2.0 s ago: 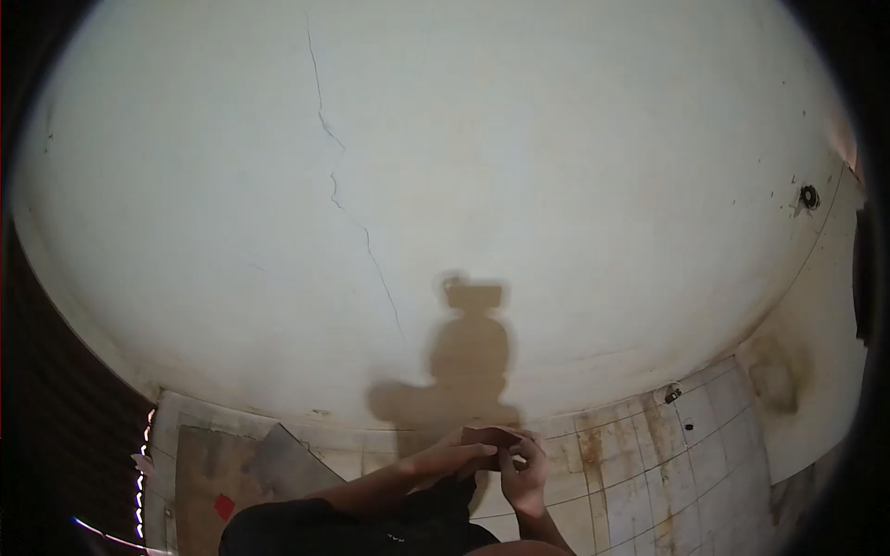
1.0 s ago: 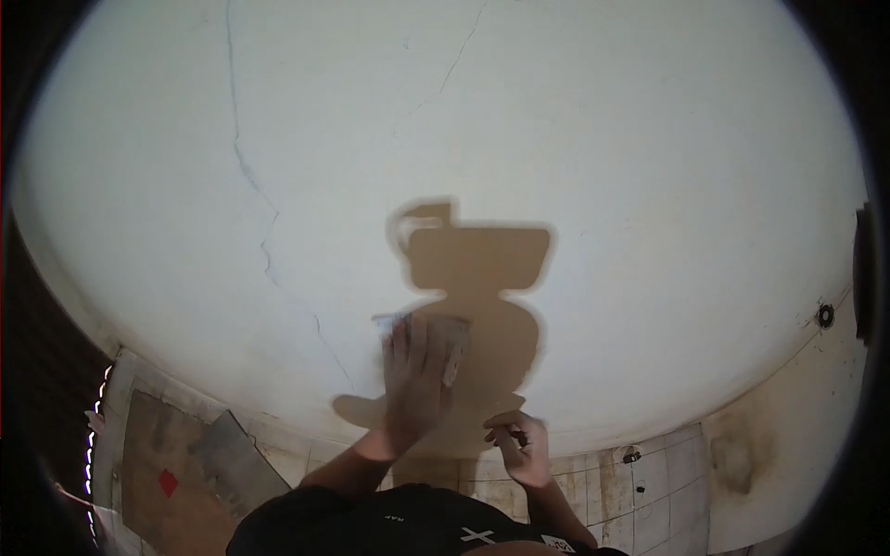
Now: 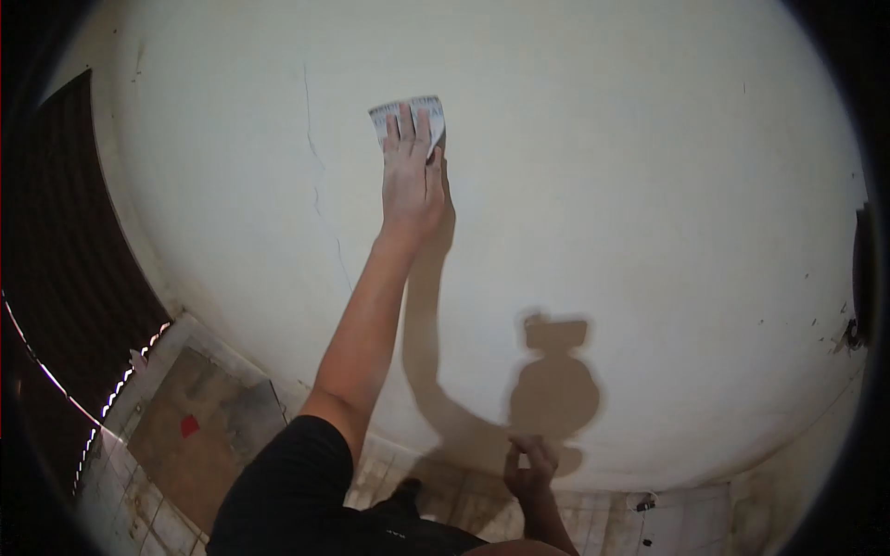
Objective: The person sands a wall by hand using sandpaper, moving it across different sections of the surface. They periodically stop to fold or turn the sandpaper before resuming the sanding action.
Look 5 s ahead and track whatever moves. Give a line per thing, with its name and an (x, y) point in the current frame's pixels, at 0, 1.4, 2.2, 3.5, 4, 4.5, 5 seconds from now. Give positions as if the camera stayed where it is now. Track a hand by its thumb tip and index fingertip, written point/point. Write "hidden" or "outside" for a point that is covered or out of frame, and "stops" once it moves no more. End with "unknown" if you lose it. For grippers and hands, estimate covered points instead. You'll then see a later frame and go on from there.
large sandpaper sheet, reddish with white printed back: (409, 126) (368, 165) (475, 256) (555, 185) (542, 202) (551, 169) (659, 227)
small folded dark sandpaper piece: (520, 445) (483, 435) hidden hidden hidden hidden hidden
left hand: (433, 154)/(419, 113) (382, 193)/(393, 153) (363, 317)/(364, 300) (376, 357)/(384, 359) (388, 363)/(398, 370) (410, 372)/(420, 386) (416, 395)/(422, 402)
right hand: (515, 446)/(510, 439) (483, 434)/(476, 427) (470, 259)/(481, 230) (545, 199)/(555, 165) (523, 225)/(525, 190) (534, 203)/(548, 161) (634, 235)/(650, 204)

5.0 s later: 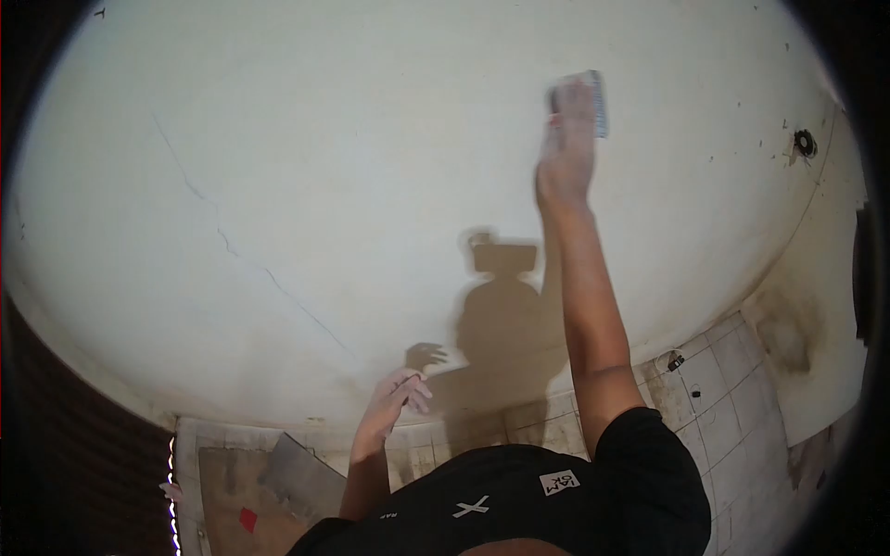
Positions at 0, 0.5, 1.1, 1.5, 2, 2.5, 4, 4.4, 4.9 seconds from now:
large sandpaper sheet, reddish with white printed back: (580, 106) (563, 142) (513, 164) (278, 297) (300, 210) (454, 369) (516, 234) (513, 156) (576, 221)
left hand: (414, 380)/(423, 382) (393, 384)/(406, 387) (354, 412)/(370, 407) (337, 398)/(352, 393) (330, 408)/(344, 407) (440, 385)/(444, 370) (531, 252)/(523, 222) (535, 195)/(520, 145) (585, 251)/(575, 225)
right hand: (556, 124)/(560, 86) (530, 141)/(561, 115) (481, 168)/(509, 139) (290, 315)/(265, 300) (305, 239)/(280, 209) (464, 350)/(452, 356) (611, 337)/(605, 336) (635, 326)/(630, 325) (676, 332)/(670, 333)

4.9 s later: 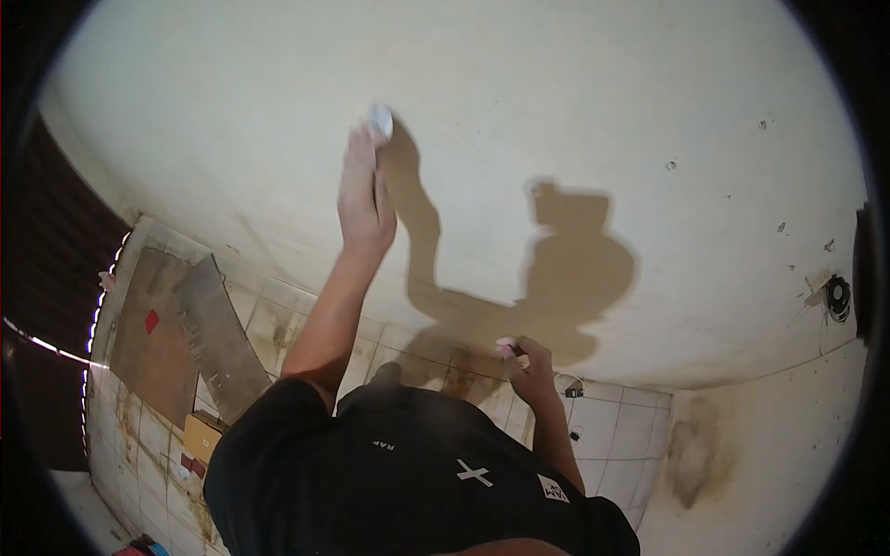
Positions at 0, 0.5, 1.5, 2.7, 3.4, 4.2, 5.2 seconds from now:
large sandpaper sheet, reddish with white printed back: (378, 128) (427, 251) (510, 19) (424, 89) (421, 87) outside (376, 264)
left hand: (378, 165)/(373, 131) (442, 259)/(439, 244) (347, 249)/(358, 247) (299, 153)/(279, 169) (294, 140)/(278, 172) (306, 150)/(296, 176) (299, 170)/(289, 193)
right hand: (508, 348)/(504, 344) (493, 375)/(489, 366) (522, 53)/outside (442, 117)/(403, 76) (440, 119)/(396, 88) outside (384, 271)/(378, 262)

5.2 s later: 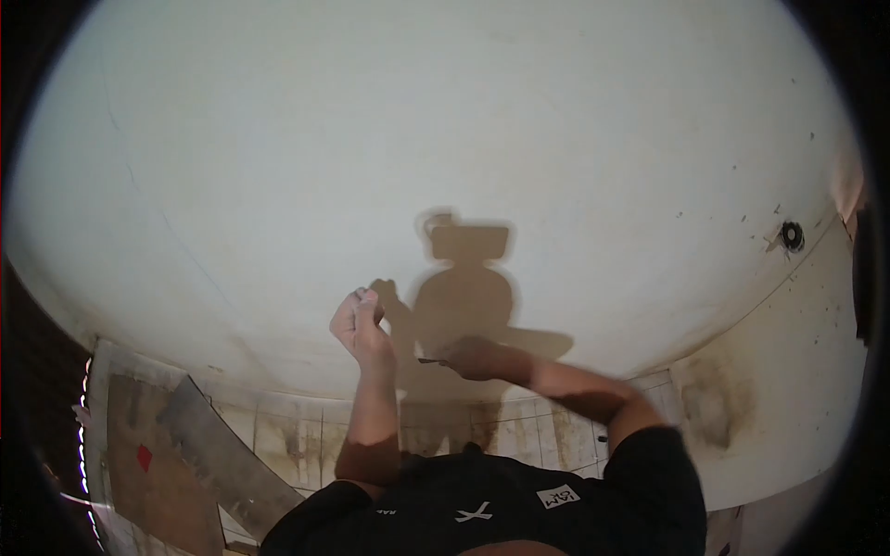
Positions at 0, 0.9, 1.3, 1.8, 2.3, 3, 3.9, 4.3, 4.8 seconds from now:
large sandpaper sheet, reddish with white printed back: (434, 360) (268, 261) (548, 281) (423, 222) (577, 335) (581, 386) (684, 276) (611, 235) (379, 210)
small folded dark sandpaper piece: (369, 300) (556, 365) (585, 375) (597, 381) (589, 373) (541, 399) (472, 389) (398, 395) (351, 376)
left hand: (371, 293)/(368, 322) (277, 247)/(256, 225) (548, 301)/(549, 273) (448, 237)/(417, 204) (579, 346)/(572, 335) (560, 388)/(557, 392) (490, 390)/(487, 392) (416, 389)/(424, 397) (364, 369)/(375, 376)
right hand: (447, 364)/(433, 357) (547, 354)/(542, 363) (586, 362)/(577, 375) (598, 361)/(591, 374) (581, 374)/(577, 364) (589, 400)/(577, 383) (681, 275)/(695, 259) (596, 234)/(621, 223) (376, 240)/(363, 198)

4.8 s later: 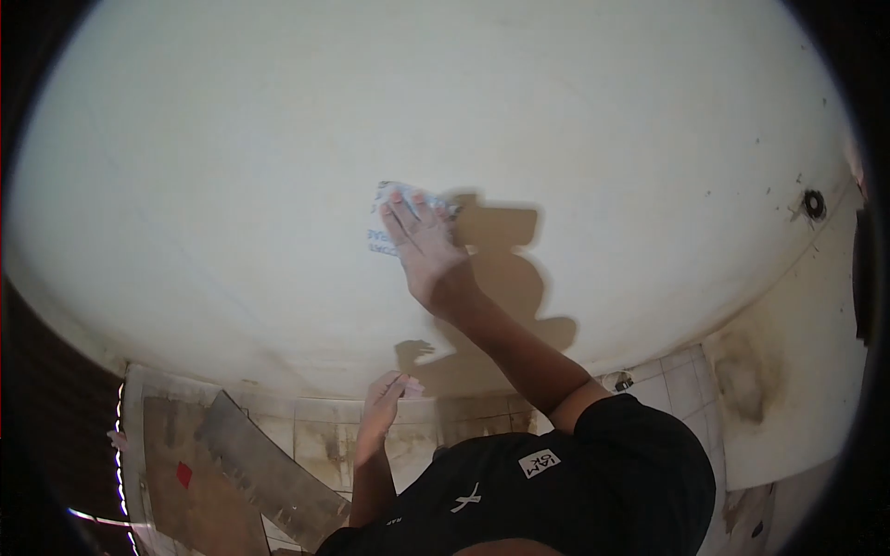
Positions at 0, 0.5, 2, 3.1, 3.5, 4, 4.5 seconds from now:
large sandpaper sheet, reddish with white printed back: (407, 220) (649, 212) (542, 89) (416, 243) (635, 237) (564, 200) (608, 346)
small folded dark sandpaper piece: (391, 385) (438, 383) (625, 335) (623, 371) (633, 359) (617, 364) (626, 358)
left hand: (404, 378)/(415, 383) (453, 379)/(459, 383) (523, 179)/(571, 94) (440, 269)/(422, 226) (627, 262)/(640, 226) (579, 235)/(576, 200) (602, 343)/(607, 344)
right hand: (407, 250)/(389, 208) (633, 226)/(650, 199) (624, 327)/(620, 319) (616, 376)/(606, 375) (625, 362)/(619, 357) (609, 367)/(604, 363) (618, 363)/(603, 333)

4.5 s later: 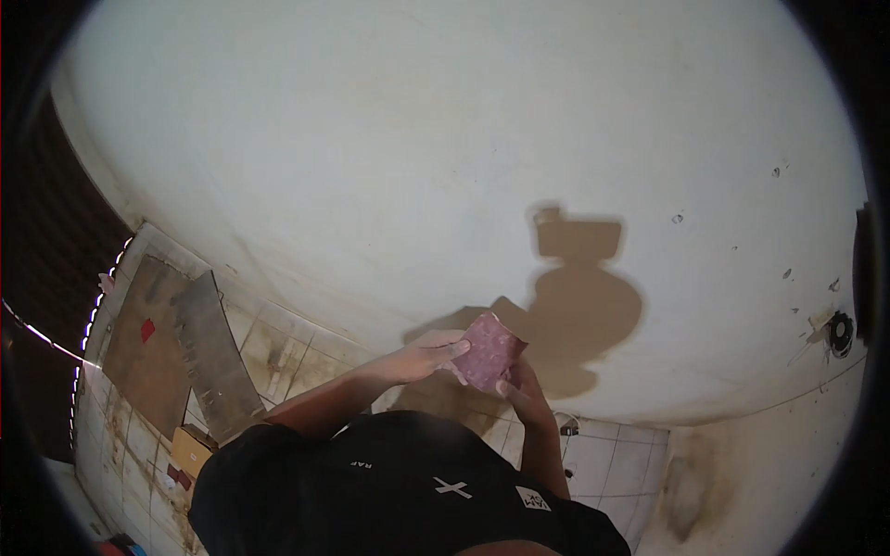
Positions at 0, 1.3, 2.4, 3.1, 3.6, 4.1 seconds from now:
large sandpaper sheet, reddish with white printed back: (488, 353) (594, 300) (484, 167) (348, 199) (576, 223) (537, 186)
small folded dark sandpaper piece: (509, 379) (302, 321) hidden hidden hidden hidden
left hand: (470, 341)/(486, 349) (317, 314)/(303, 319) (279, 272)/(274, 281) (290, 286)/(276, 288) (292, 284)/(276, 288) (285, 285)/(265, 293)
right hand: (492, 379)/(499, 340) (578, 297)/(578, 311) (481, 147)/(479, 168) (354, 174)/(356, 196) (574, 219)/(567, 231) (516, 185)/(549, 165)

